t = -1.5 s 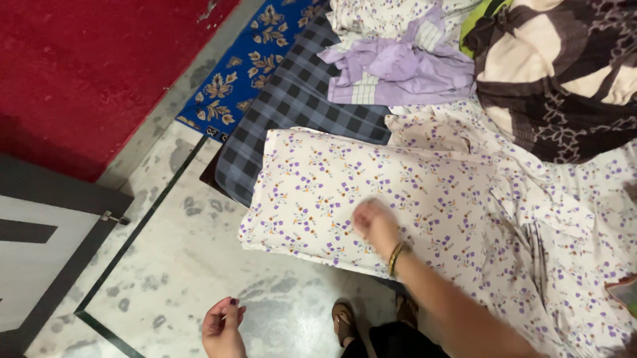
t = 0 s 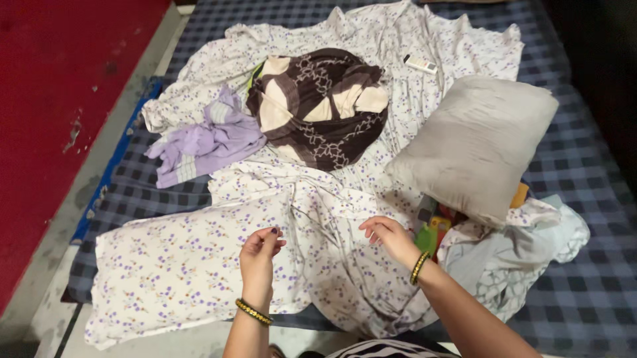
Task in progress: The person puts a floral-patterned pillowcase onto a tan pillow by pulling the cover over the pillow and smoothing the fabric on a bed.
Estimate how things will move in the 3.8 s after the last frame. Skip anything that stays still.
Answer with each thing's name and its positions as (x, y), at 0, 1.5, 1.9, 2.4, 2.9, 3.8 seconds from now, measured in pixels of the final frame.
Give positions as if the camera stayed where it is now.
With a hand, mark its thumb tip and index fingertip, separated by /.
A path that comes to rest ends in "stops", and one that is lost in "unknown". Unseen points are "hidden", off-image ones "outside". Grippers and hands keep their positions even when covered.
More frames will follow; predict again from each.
white floral pillowcase: (343, 254) (349, 189) (340, 175) (328, 154) (390, 110) (207, 239)
left hand: (269, 235)/(273, 232) (338, 150)/(324, 130) (303, 118)/(302, 109) (232, 129)/(230, 114) (222, 95)/(231, 88) (76, 189)/(91, 179)
right hand: (373, 226)/(362, 230) (338, 138)/(334, 135) (348, 136)/(343, 118) (430, 50)/(424, 44) outside (176, 297)/(155, 273)

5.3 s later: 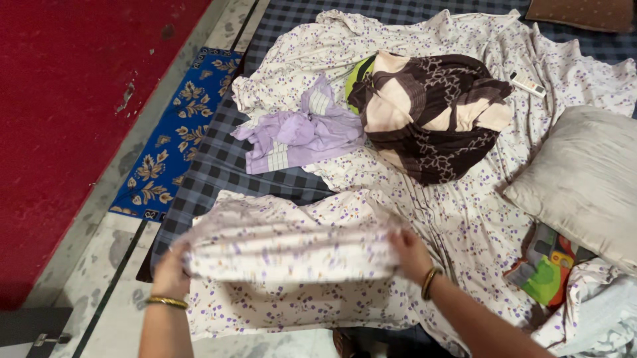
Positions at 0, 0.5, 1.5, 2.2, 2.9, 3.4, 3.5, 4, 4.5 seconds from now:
white floral pillowcase: (294, 244) (283, 261) (266, 246) stops
tan pillow: (585, 179) (585, 179) (585, 179) (585, 179) (581, 173) (632, 137) (630, 128) (508, 208) (516, 203)
left hand: (186, 246)/(188, 242) (172, 283)/(149, 283) (384, 225)/(387, 220) (465, 173)/(464, 169) (460, 162)/(457, 159) (458, 173)/(455, 170) (452, 183)/(449, 179) (428, 256)/(417, 241) (449, 264)/(425, 244)
right hand: (391, 239)/(390, 241) (379, 299)/(384, 281) (506, 228)/(492, 222) (624, 159)/(620, 158) (624, 167)/(621, 176) outside outside (576, 175)/(553, 165) (584, 139)/(548, 126)

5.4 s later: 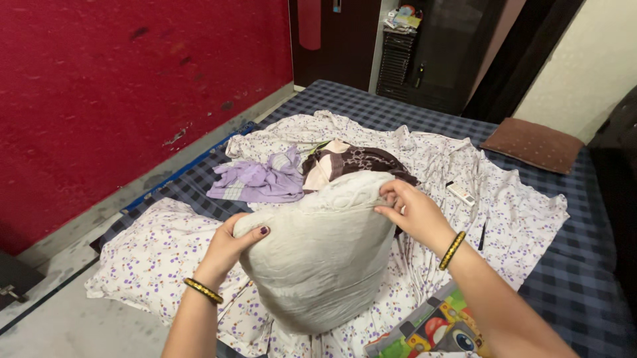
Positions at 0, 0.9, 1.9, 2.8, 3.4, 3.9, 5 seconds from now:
tan pillow: (320, 254) (329, 262) (328, 261) (346, 267) (351, 272) (353, 263) (351, 271)
left hand: (265, 231)/(261, 220) (359, 240)/(372, 196) (376, 237)/(392, 197) (383, 232)/(384, 204) (390, 242)/(385, 221) (375, 227)/(375, 225) (369, 223)/(368, 223)
right hand: (377, 211)/(382, 196) (404, 202)/(396, 191) (404, 200)/(400, 205) (432, 193)/(429, 205) (386, 207)/(384, 206) (398, 180)/(395, 182) (402, 203)/(402, 204)

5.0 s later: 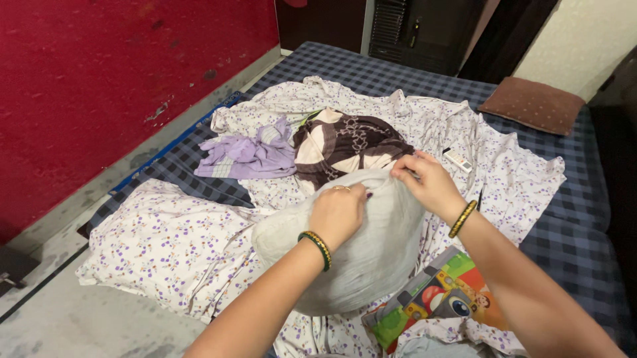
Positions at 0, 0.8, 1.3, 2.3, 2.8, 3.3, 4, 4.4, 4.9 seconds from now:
white floral pillowcase: (169, 247) (169, 247) (169, 247) (169, 247) (169, 247) (169, 247) (169, 247) (158, 239) (157, 238)
tan pillow: (343, 249) (347, 253) (349, 251) (339, 241) (344, 243) (333, 277) (326, 278) (317, 278) (313, 282)
left hand: (362, 197)/(360, 198) (364, 202)/(362, 193) (378, 206)/(371, 194) (382, 185)/(373, 172) (265, 181)/(269, 192) (237, 247)/(242, 253) (215, 291)/(211, 287) (228, 277)/(219, 267) (215, 270)/(219, 255)
right hand: (397, 174)/(397, 175) (386, 188)/(385, 177) (393, 172)/(392, 170) (401, 166)/(397, 165) (371, 205)/(383, 176) (334, 256)/(345, 226) (325, 252)/(331, 227) (303, 262)/(307, 225) (297, 260)/(301, 248)

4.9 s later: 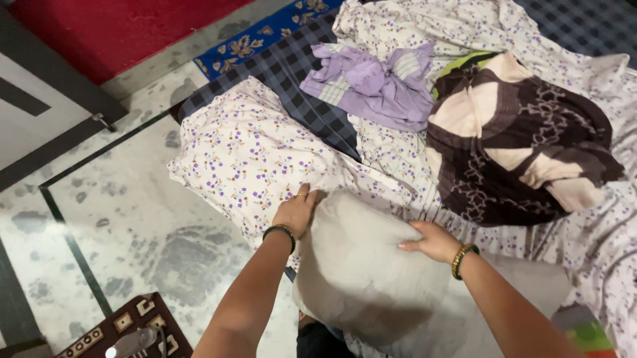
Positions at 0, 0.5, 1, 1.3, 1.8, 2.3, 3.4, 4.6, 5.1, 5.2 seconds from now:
white floral pillowcase: (261, 164) (253, 153) (242, 153) (245, 153) (239, 154) (238, 153) (246, 159) (267, 167) (260, 156) (259, 154)
tan pillow: (408, 278) (395, 273) (384, 249) (382, 251) (384, 250) (390, 239) (386, 216) (397, 240) (389, 244) (388, 243)
left hand: (304, 213)/(312, 196) (290, 208)/(309, 184) (297, 209)/(310, 180) (267, 229)/(264, 202) (259, 230)/(254, 216) (271, 211)/(269, 205) (311, 234)/(299, 196) (334, 247)/(324, 254) (304, 224)/(293, 201) (296, 217)/(290, 195)
right hand: (401, 248)/(405, 230) (383, 228)/(394, 209) (377, 210)/(379, 205) (300, 306)/(291, 268) (322, 298)/(300, 269) (336, 268)/(313, 241) (313, 203)/(303, 178) (391, 208)/(400, 188) (391, 197)/(405, 197) (382, 201)/(401, 192)

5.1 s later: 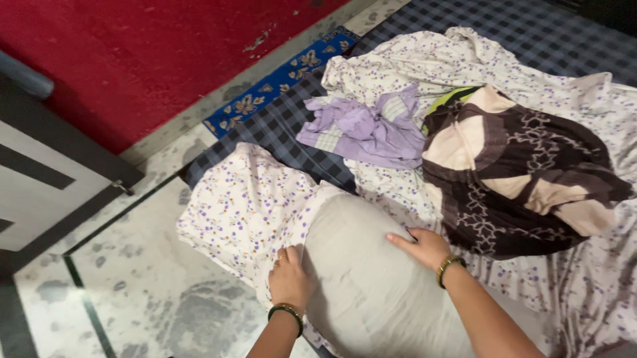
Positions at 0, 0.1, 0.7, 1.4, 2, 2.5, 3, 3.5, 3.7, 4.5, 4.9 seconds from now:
white floral pillowcase: (259, 214) (258, 212) (247, 208) (285, 234) (286, 231) (304, 209) (489, 200) (488, 250) (486, 274) (486, 274) (435, 241)
tan pillow: (398, 288) (396, 288) (367, 315) (409, 328) (405, 297) (429, 289) (558, 351) outside outside outside outside
left hand: (308, 277)/(295, 253) (299, 270)/(291, 248) (286, 217)/(288, 204) (373, 279)/(372, 274) (309, 295)/(286, 288) (360, 255)/(354, 272) (564, 258)/(566, 248) (546, 330)/(537, 328) outside outside (391, 327)/(384, 323)
right hand: (392, 240)/(408, 237) (383, 246)/(402, 233) (332, 296)/(341, 233) (350, 291)/(344, 276) (417, 315)/(432, 288) (411, 325)/(412, 276) outside/(613, 341) outside/(545, 343) (500, 352)/(512, 329) outside/(488, 332) (448, 335)/(462, 300)

